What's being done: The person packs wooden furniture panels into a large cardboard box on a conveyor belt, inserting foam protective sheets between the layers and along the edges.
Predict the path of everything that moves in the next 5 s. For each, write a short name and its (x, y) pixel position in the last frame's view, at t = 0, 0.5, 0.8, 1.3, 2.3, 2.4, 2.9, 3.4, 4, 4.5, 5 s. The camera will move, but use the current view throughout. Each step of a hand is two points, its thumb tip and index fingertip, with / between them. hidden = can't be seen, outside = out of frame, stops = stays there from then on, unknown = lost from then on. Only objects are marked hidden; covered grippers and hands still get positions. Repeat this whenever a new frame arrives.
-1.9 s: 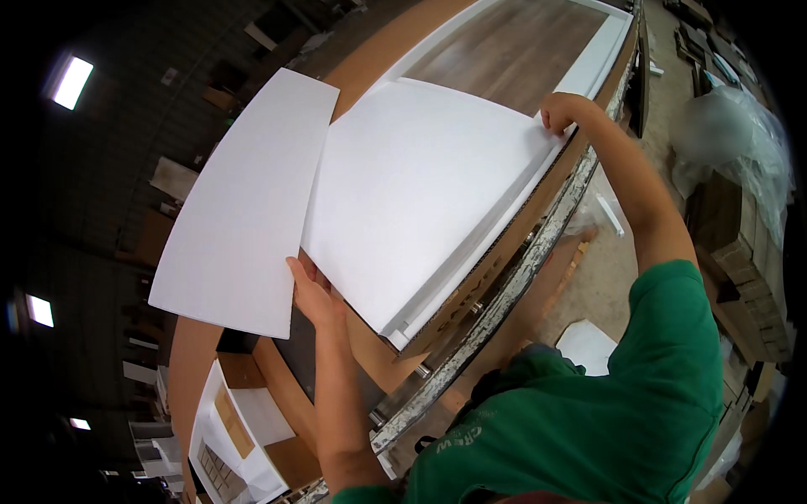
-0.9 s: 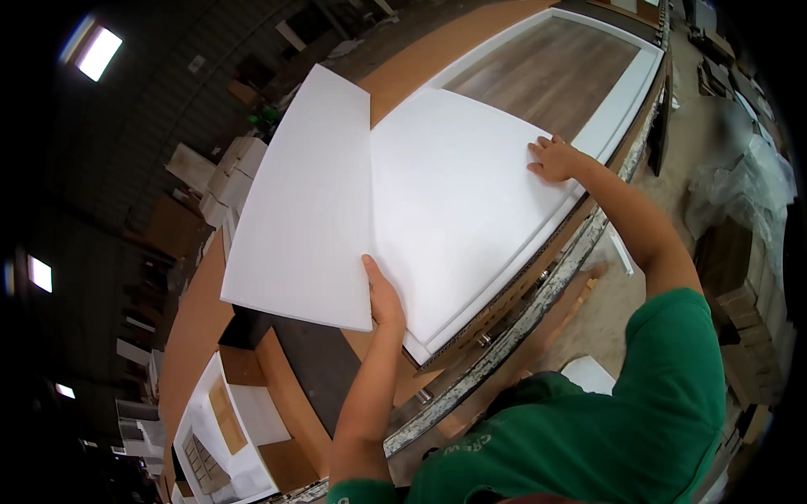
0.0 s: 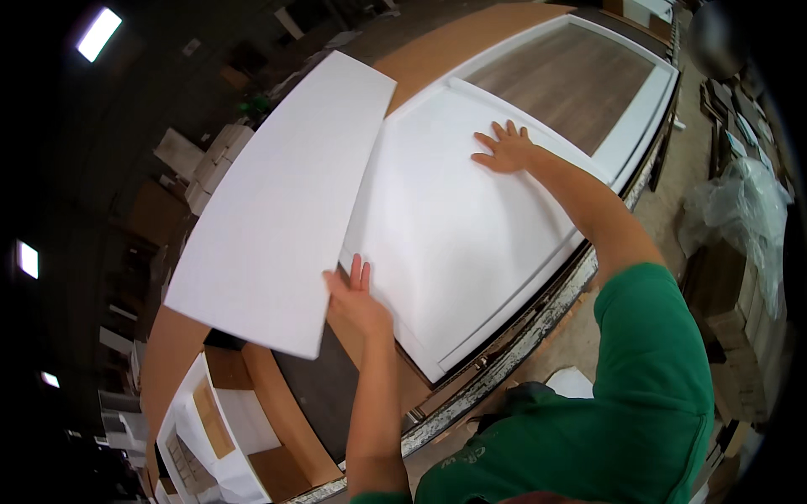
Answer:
wide white foam sheet: (464, 227) (453, 212) (470, 210) (480, 203) (496, 192) (499, 182) (499, 168) stops
narrow white foam sheet: (284, 202) (204, 309) (270, 304) (546, 233) (733, 123) (722, 107) (700, 100) (686, 104) (690, 121) (670, 98) (617, 86)
left hand: (331, 269)/(335, 263) (251, 415)/(258, 381) (302, 412)/(316, 374) (573, 346)/(602, 326) (492, 146)/(459, 144) (496, 114)/(473, 112) (512, 106)/(489, 96) (476, 95)/(464, 92) (485, 90)/(462, 85) (555, 128)/(521, 102) (623, 178)/(587, 139)
right hand: (475, 157)/(479, 134) (416, 206)/(415, 178) (432, 289)/(415, 266) (647, 274)/(620, 254) (760, 158)/(753, 154) (753, 142)/(746, 136) (738, 126)/(730, 122) (729, 123)/(721, 124) (738, 134)/(732, 136) (714, 98)/(706, 97) (650, 59)/(645, 64)

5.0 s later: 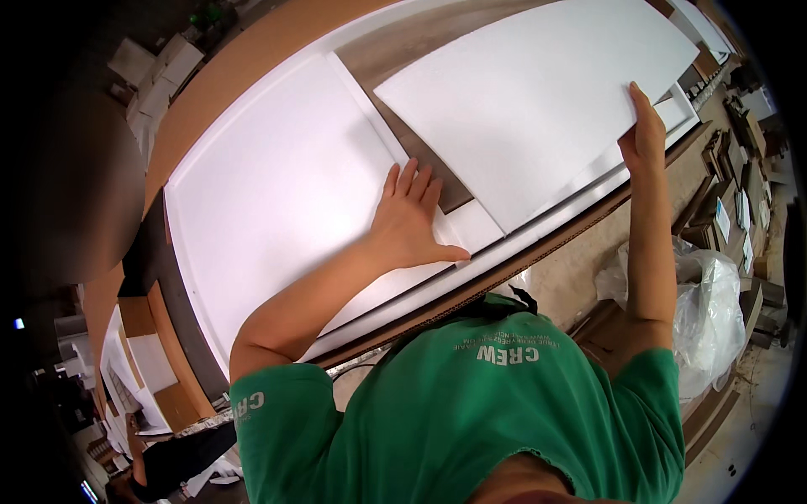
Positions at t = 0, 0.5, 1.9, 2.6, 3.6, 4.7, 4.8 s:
narrow white foam sheet: (555, 101) (533, 57) (468, 30) (499, 4) stops
left hand: (459, 254)/(434, 178) (373, 113)/(365, 103) (390, 108)/(375, 79) (412, 70)/(395, 51) (623, 196)/(613, 188) (669, 165)/(661, 162) (670, 162)/(662, 159)
right hand: (632, 89)/(622, 90) (555, 58)/(548, 69) (506, 40)/(519, 33) (546, 381)/(551, 382) (623, 344)/(621, 346) (715, 231)/(714, 237) (721, 237)/(719, 246)

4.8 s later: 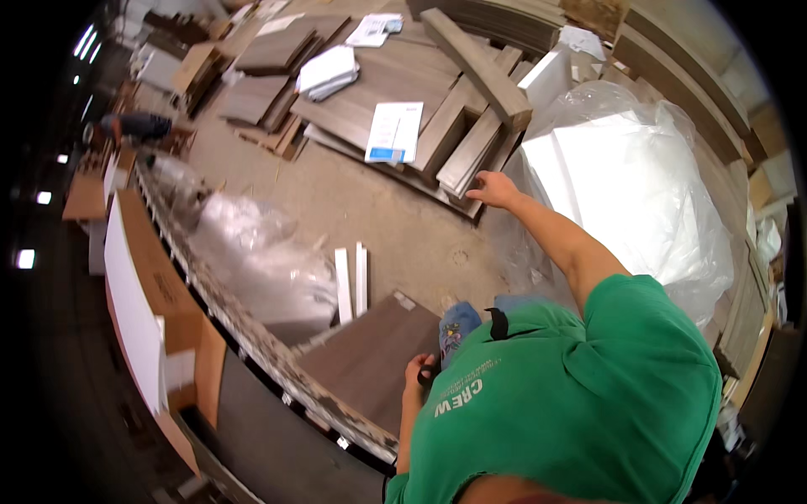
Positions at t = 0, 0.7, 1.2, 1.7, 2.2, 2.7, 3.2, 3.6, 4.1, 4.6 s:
long narrow wooden planks: (479, 63) (473, 47) (481, 60) (480, 48) (463, 97) (258, 187) outside outside outside outside
left hand: (430, 356)/(426, 356) (396, 346)/(396, 347) (407, 279)/(403, 284) (430, 202)/(428, 203) (504, 138)/(504, 143) (338, 175)/(335, 164) outside outside outside outside
right hand: (475, 197)/(484, 184) (503, 113)/(524, 92) (515, 120)/(529, 98) (507, 116)/(528, 99) (545, 179)/(549, 143) (481, 142)/(442, 102) (390, 363)/(326, 397) outside outside outside

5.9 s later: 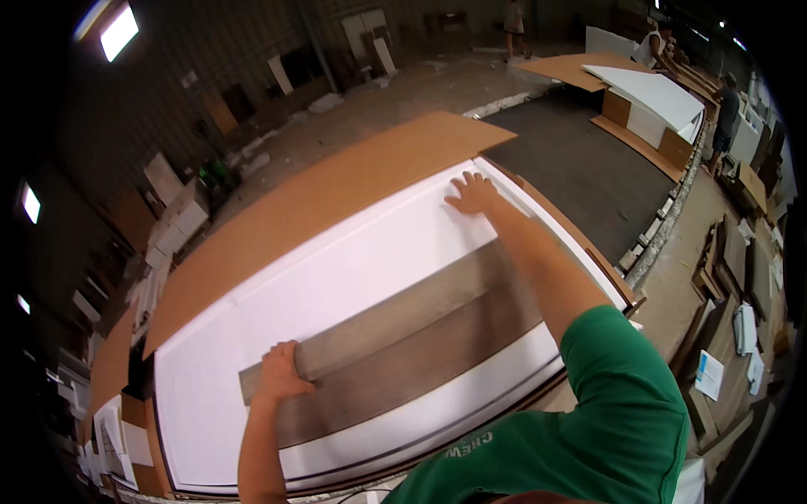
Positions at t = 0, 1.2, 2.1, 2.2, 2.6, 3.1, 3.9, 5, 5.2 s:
long narrow wooden planks: (378, 325) (418, 323) (435, 331) (434, 325) (448, 308) stops
large wooden panel with labels: (606, 326) (606, 326) (606, 326) (606, 326) (606, 326) (606, 326) (606, 326) (613, 326) (614, 346)
large wooden panel: (550, 388) (550, 388) (550, 388) (550, 388) (550, 388) (550, 388) (544, 401) (553, 403) (553, 405)
left hand: (315, 385)/(298, 343) (339, 412)/(324, 369) (331, 411)/(308, 384) unknown
right hand: (454, 202)/(462, 182) (515, 332)/(483, 294) (560, 316)/(556, 276) (560, 311)/(556, 273) (575, 284)/(579, 256) (652, 317)/(651, 317) (594, 344)/(590, 346) (620, 326)/(628, 317) (647, 339)/(642, 330)

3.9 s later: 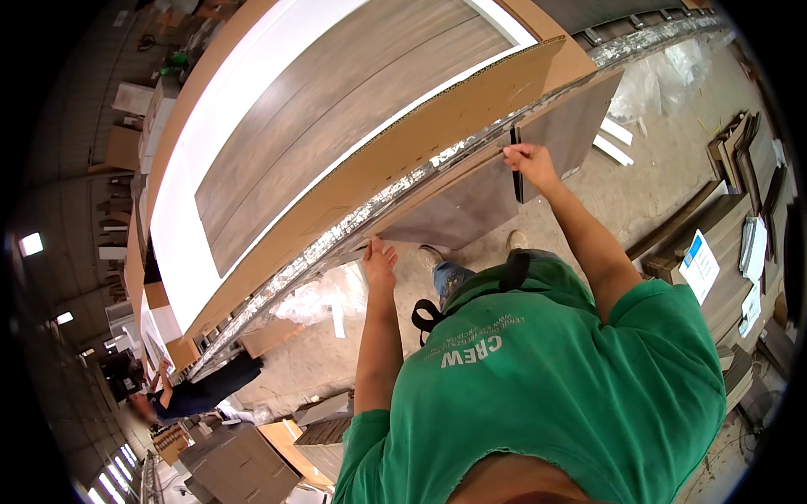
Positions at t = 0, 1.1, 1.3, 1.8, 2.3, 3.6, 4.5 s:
large wooden panel with labels: (567, 136) (568, 140) (570, 166) (541, 208) (471, 212) (329, 237) (281, 180)
left hand: (374, 238)/(373, 239) (384, 245)/(388, 250) (387, 246)/(388, 249) (417, 245)/(413, 243) (449, 254)/(439, 257) (414, 296)/(430, 289) (230, 324)/(231, 307)
right hand: (506, 151)/(506, 153) (550, 135)/(563, 126) (596, 166)/(589, 150) (537, 208)/(533, 209) (486, 217)/(478, 206) (270, 297)/(288, 278) outside

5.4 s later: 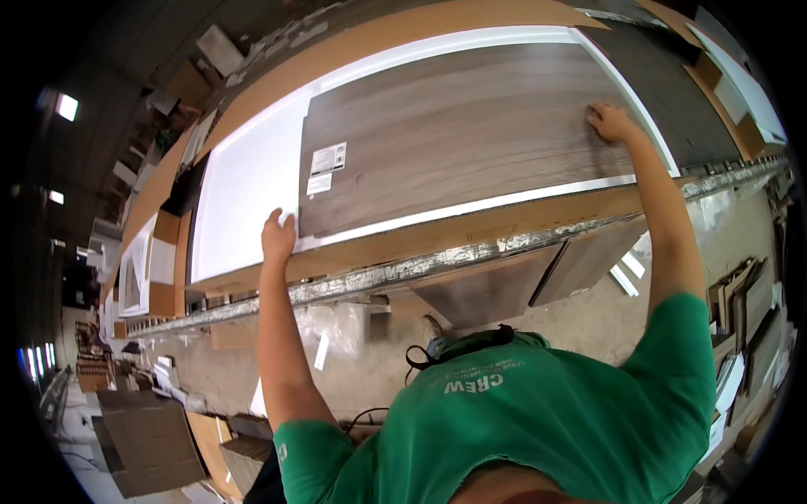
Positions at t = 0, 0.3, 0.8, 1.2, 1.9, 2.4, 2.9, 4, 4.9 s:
large wooden panel with labels: (460, 132) (479, 133) (494, 125) stops
left hand: (292, 213)/(281, 207) (322, 214)/(308, 203) (318, 216)/(301, 203) (318, 207)/(303, 205) (357, 199)/(344, 200) (363, 198)/(348, 197) (366, 195)/(347, 195) (350, 158)/(340, 156) (620, 317)/(612, 309)
right hand: (592, 119)/(594, 109) (605, 146)/(602, 125) (681, 233)/(675, 229) (566, 336)/(564, 332) (554, 303)/(558, 304) (549, 315)/(552, 314) (585, 330)/(583, 333) (582, 404)/(583, 403) (633, 391)/(626, 397)

